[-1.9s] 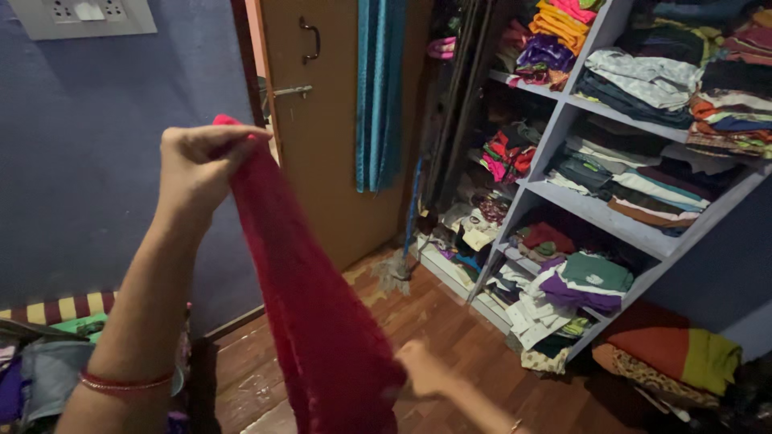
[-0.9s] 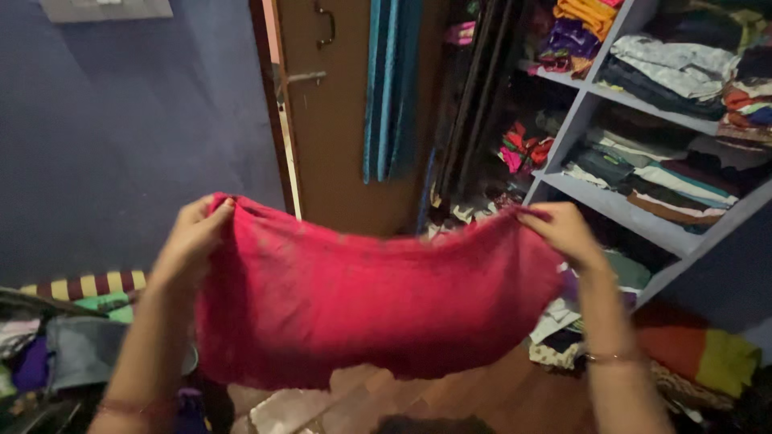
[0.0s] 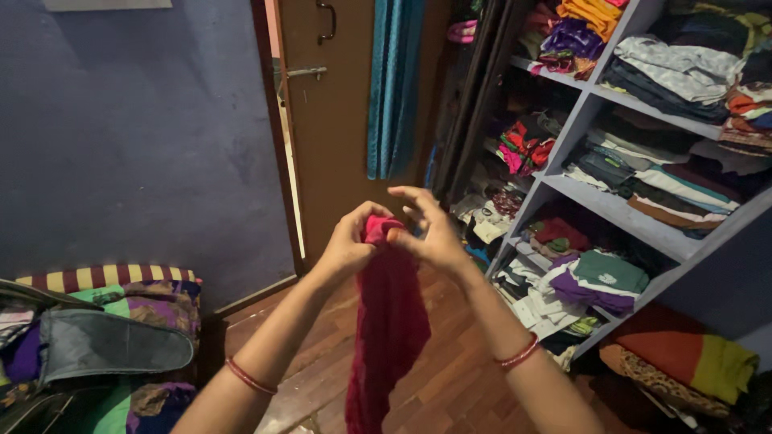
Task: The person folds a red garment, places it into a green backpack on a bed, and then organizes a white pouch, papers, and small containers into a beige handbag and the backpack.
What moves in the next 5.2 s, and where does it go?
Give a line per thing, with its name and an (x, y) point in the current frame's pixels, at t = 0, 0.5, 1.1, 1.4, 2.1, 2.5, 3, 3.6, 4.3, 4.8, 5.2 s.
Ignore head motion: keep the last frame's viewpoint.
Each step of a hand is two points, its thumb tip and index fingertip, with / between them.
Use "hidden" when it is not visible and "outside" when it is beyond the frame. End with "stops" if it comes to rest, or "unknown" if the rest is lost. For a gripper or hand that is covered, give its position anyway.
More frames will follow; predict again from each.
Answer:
red garment: (388, 319) (373, 316) (369, 284) (357, 298) (353, 287) (353, 276) (372, 307) (370, 318) (387, 334) (398, 357) (378, 355)
left hand: (384, 244)/(391, 220) (335, 237)/(374, 203) (347, 208)/(351, 213) (383, 203)/(366, 209) (353, 178)/(390, 167) (315, 131)/(338, 111) (337, 284)/(343, 278) (349, 294)/(358, 282) (377, 342)/(385, 324) (363, 367)/(394, 352) (315, 330)/(322, 365)
right hand: (391, 235)/(395, 195) (434, 236)/(427, 226) (391, 206)/(394, 195) (372, 217)/(377, 193) (410, 236)/(381, 240) (414, 267)/(376, 269) (447, 203)/(398, 221) (401, 213)/(378, 231) (386, 327)/(355, 348) (381, 335)/(350, 347) (379, 336)/(349, 342)

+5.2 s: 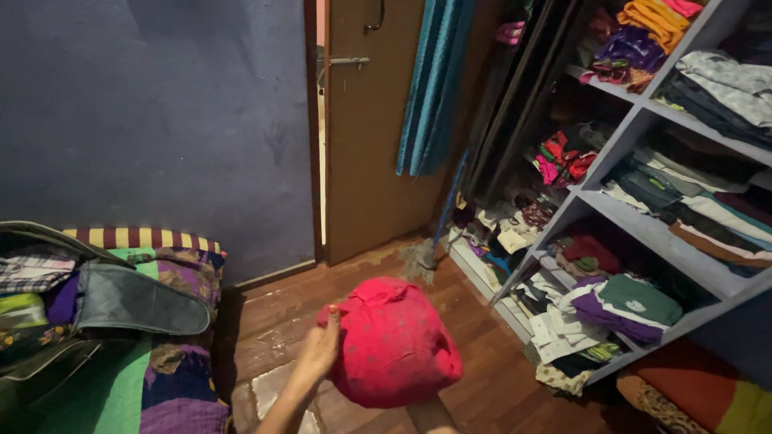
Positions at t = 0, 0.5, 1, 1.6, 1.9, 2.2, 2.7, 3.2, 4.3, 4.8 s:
red garment: (393, 342) (398, 333) (383, 331) (352, 339) (325, 331) (295, 323) (245, 332) (69, 315) outside outside
olive green backpack: (63, 307) (63, 307) (63, 307) (63, 307) (63, 307) (63, 307) (63, 307) (63, 307) (63, 307) outside
left hand: (336, 310)/(338, 344) (407, 390)/(376, 318) (346, 336)/(370, 327) (297, 346)/(324, 330) (243, 377)/(264, 361) (160, 376)/(178, 362) outside outside outside outside
right hand: (396, 324)/(366, 325) (406, 320)/(379, 314) (425, 285)/(409, 283) (384, 309)/(362, 314) (356, 303)/(334, 308) (326, 300)/(307, 311) (268, 306)/(251, 322) (103, 288)/(87, 307) (124, 247)/(136, 247) (123, 256)/(148, 289)

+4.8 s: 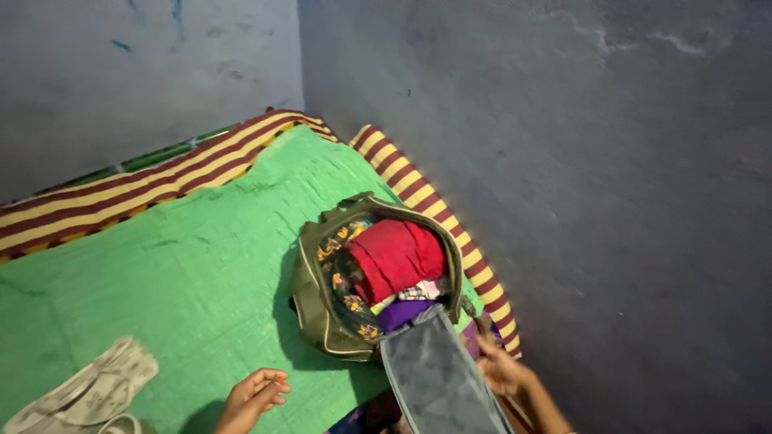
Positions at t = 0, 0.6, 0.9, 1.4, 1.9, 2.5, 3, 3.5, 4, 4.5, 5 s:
white printed pouch with loop handles: outside outside outside outside outside outside outside outside (396, 294) (389, 217) (397, 214)
left hand: (278, 383)/(284, 377) (220, 432)/(226, 426) outside outside outside (211, 396)/(196, 423) (371, 410)/outside (409, 361)/(394, 397) (397, 226)/(391, 252) (358, 214)/(363, 224) (382, 246)/(380, 245)
right hand: (472, 332)/(450, 378) (353, 318)/(363, 291) (350, 371)/(360, 342) outside/(365, 424) outside outside outside outside (411, 286)/(412, 275) (394, 252)/(391, 244) (411, 238)/(409, 232)

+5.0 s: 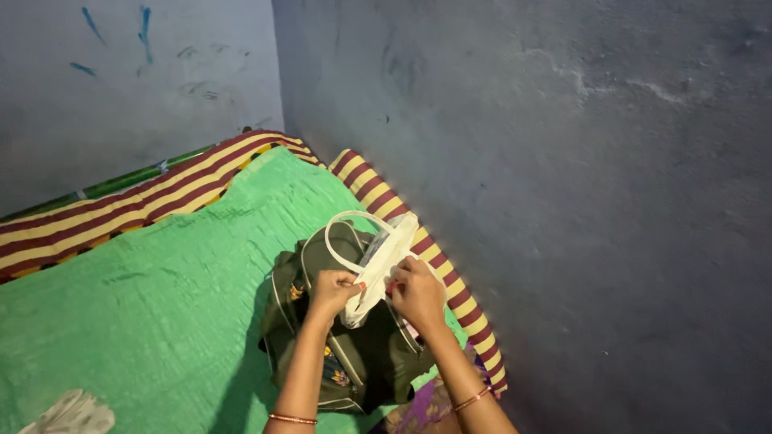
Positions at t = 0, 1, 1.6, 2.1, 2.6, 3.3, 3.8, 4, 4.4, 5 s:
white printed pouch with loop handles: (379, 268) (386, 276) (381, 280) (375, 282) (374, 281) (375, 283) (381, 285) (373, 283) (343, 289) (342, 293)
left hand: (364, 286)/(362, 285) (365, 298)/(366, 292) (346, 281)/(339, 282) (336, 285)/(331, 285) (333, 291)/(324, 281) (333, 296)/(326, 288) (348, 295)/(339, 284) (335, 287)/(327, 278) (348, 319)/(346, 308) (378, 306)/(378, 286)
right hand: (394, 284)/(392, 278) (420, 241)/(426, 242) (394, 314)/(382, 304) (384, 321)/(377, 308) (381, 315)/(375, 305) (381, 332)/(377, 325) (347, 295)/(356, 273) (347, 301)/(355, 282) (398, 290)/(383, 303) (382, 307)/(384, 300)

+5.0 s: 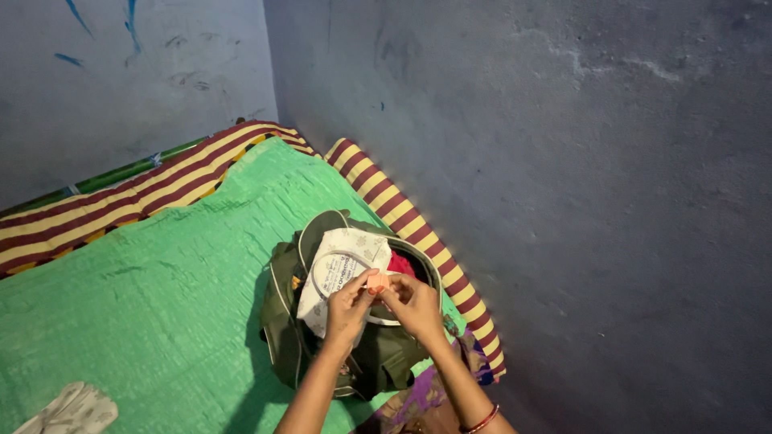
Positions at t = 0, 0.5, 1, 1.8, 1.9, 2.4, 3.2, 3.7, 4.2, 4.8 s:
white printed pouch with loop handles: (343, 275) (343, 275) (343, 275) (343, 275) (343, 275) (343, 275) (343, 275) (343, 278) (335, 276) (347, 300)
small round peach container: (379, 285) (391, 291) (419, 282) (404, 288) (403, 288) (406, 288) (412, 289) (456, 272) (410, 289) hidden
small round peach lid: (376, 281) (385, 288) (380, 286) (400, 284) (399, 284) (398, 288) (407, 286) (455, 267) (407, 286) hidden
left hand: (378, 290)/(377, 270) (369, 284)/(385, 276) (367, 275)/(386, 269) (397, 297)/(396, 267) (396, 298)/(396, 268) (402, 295)/(399, 270) (413, 299)/(407, 266) (373, 277)/(358, 276) (320, 268)/(317, 264) (322, 285)/(321, 280)
right hand: (382, 291)/(383, 284) (382, 306)/(392, 275) (433, 279)/(404, 277) (410, 294)/(397, 280) (410, 295)/(396, 283) (418, 298)/(395, 281) (407, 295)/(409, 273) (458, 269)/(450, 263) (412, 289)/(408, 279) (354, 331)/(360, 326)

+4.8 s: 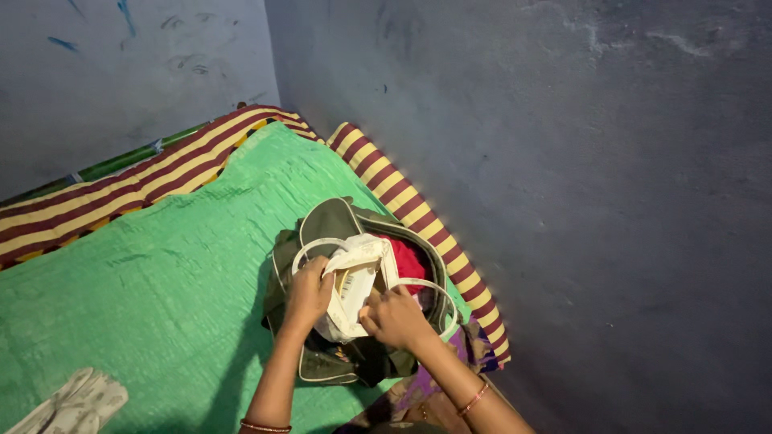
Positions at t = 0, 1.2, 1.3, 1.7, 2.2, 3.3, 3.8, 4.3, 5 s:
white printed pouch with loop handles: (356, 287) (357, 288) (357, 289) (356, 288) (352, 290) (310, 301) (347, 298) (357, 300) (367, 318)
left hand: (331, 272)/(330, 267) (337, 291)/(336, 276) (336, 291)/(335, 277) (331, 289)/(331, 278) (345, 295)/(330, 284) (332, 285)/(324, 283) (281, 285)/(281, 289) (398, 291)/(395, 271) (350, 335)/(333, 309)
right hand: (364, 318)/(370, 313) (355, 313)/(368, 291) (361, 306)/(367, 290) (373, 311)/(365, 301) (386, 310)/(376, 292) (346, 288)/(341, 279) (399, 268)/(398, 262) (411, 285)/(421, 252) (398, 301)/(394, 263)

